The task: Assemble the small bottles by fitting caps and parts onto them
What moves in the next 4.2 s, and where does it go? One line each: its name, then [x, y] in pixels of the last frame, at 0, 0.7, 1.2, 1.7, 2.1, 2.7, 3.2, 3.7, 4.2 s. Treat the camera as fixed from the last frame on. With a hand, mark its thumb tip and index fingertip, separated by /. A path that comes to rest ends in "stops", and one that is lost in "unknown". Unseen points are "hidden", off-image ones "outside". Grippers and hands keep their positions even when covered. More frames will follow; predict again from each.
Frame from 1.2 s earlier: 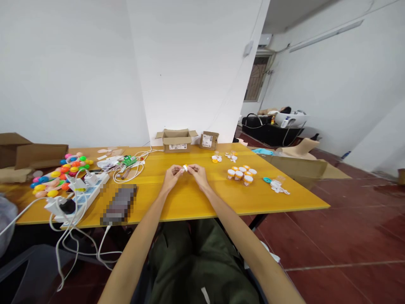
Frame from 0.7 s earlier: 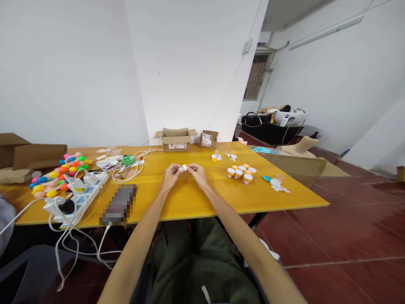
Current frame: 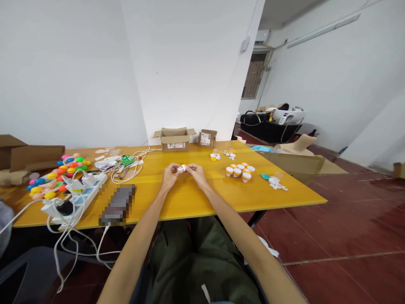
small orange and white bottle: [183, 169] [183, 170] [183, 170] [183, 170] [183, 169] [203, 168] [222, 168] hidden hidden
right hand: [182, 167]/[184, 169] [183, 167]/[185, 170] [183, 166]/[185, 170] [183, 165]/[184, 169] [184, 165]/[183, 168] [201, 171]/[199, 169] [220, 168]/[222, 165] [223, 167]/[229, 163] [226, 165]/[231, 163]

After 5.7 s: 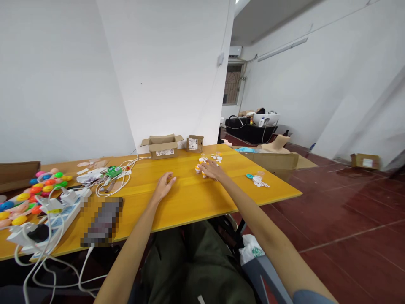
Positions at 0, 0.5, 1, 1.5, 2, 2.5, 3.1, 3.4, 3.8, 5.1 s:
bunch of orange and white bottles: [204, 171] [177, 170] [169, 167] [173, 165] stops
left hand: [175, 178]/[175, 175] [171, 178]/[172, 173] [171, 181]/[172, 178] [172, 182]/[173, 178] [172, 180]/[173, 178] [175, 185]/[176, 184] [174, 183]/[176, 182] [174, 182]/[176, 181] [176, 183]/[177, 179] [178, 187]/[179, 188]
right hand: [198, 166]/[198, 168] [172, 163]/[172, 166] [162, 159]/[163, 160] [194, 153]/[196, 151] [196, 161]/[197, 160] [194, 168]/[195, 169] [174, 184]/[176, 185] [174, 185]/[174, 184] [178, 178]/[174, 176] [189, 185]/[186, 186]

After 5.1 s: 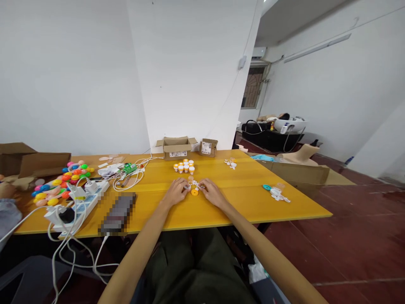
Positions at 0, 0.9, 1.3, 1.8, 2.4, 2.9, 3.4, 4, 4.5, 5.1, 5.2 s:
orange cap: [194, 192] [194, 192] [194, 192] [194, 192] [194, 192] [194, 192] [195, 192] [193, 190] [191, 184] stops
small white plastic part: [194, 187] [187, 186] [186, 185] [184, 185] [182, 185] [184, 189] hidden hidden hidden hidden hidden
left hand: [188, 189]/[189, 190] [185, 188]/[191, 186] [183, 189]/[195, 185] [183, 188]/[192, 183] [182, 186]/[185, 183] [185, 190]/[192, 184] [193, 194]/[197, 191] [195, 192]/[194, 191] [192, 185]/[191, 185] [194, 187]/[193, 185] [195, 188]/[195, 185]

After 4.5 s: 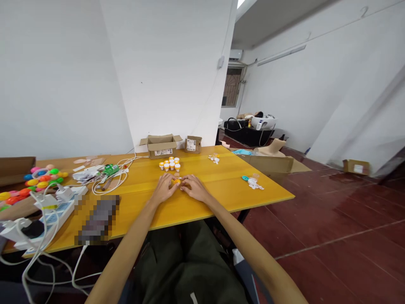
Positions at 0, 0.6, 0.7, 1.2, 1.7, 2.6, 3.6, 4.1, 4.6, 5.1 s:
orange cap: [177, 182] [179, 182] [179, 183] [182, 187] stops
left hand: [178, 183]/[177, 183] [180, 184]/[179, 182] [181, 186]/[180, 182] [184, 190]/[184, 188] [184, 190]/[186, 189] [168, 183]/[175, 181] [176, 187]/[177, 188] [174, 185]/[176, 186] [175, 186]/[178, 187] [178, 187]/[180, 186]
right hand: [180, 188]/[179, 188] [184, 185]/[180, 187] [186, 185]/[181, 186] [188, 184]/[183, 184] [188, 185]/[183, 185] [190, 181]/[186, 181] [191, 181]/[187, 180] [186, 182]/[179, 180] [186, 182]/[182, 185] [187, 186]/[181, 186]

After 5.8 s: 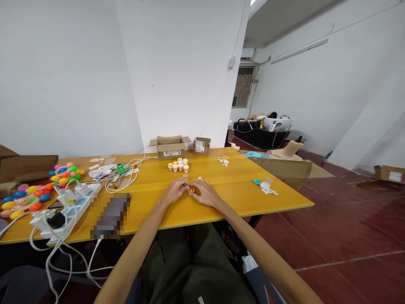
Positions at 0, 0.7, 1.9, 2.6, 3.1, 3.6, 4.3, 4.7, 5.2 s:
right hand: [190, 193]/[188, 191] [189, 193]/[187, 188] [191, 191]/[188, 189] [191, 191]/[186, 193] [190, 191]/[187, 194] [196, 183]/[192, 185] [193, 185]/[192, 187] [192, 186]/[191, 189] [191, 188]/[189, 191]

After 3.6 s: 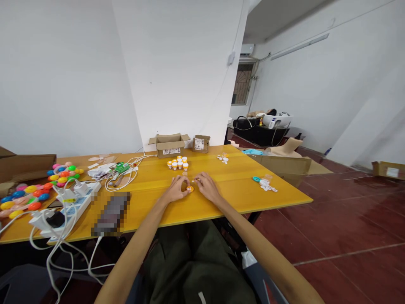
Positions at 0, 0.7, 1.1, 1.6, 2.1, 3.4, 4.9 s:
left hand: [189, 190]/[189, 186] [189, 190]/[189, 186] [188, 190]/[189, 187] [189, 190]/[189, 185] [188, 190]/[189, 186] [189, 190]/[190, 186] [180, 183]/[185, 186]

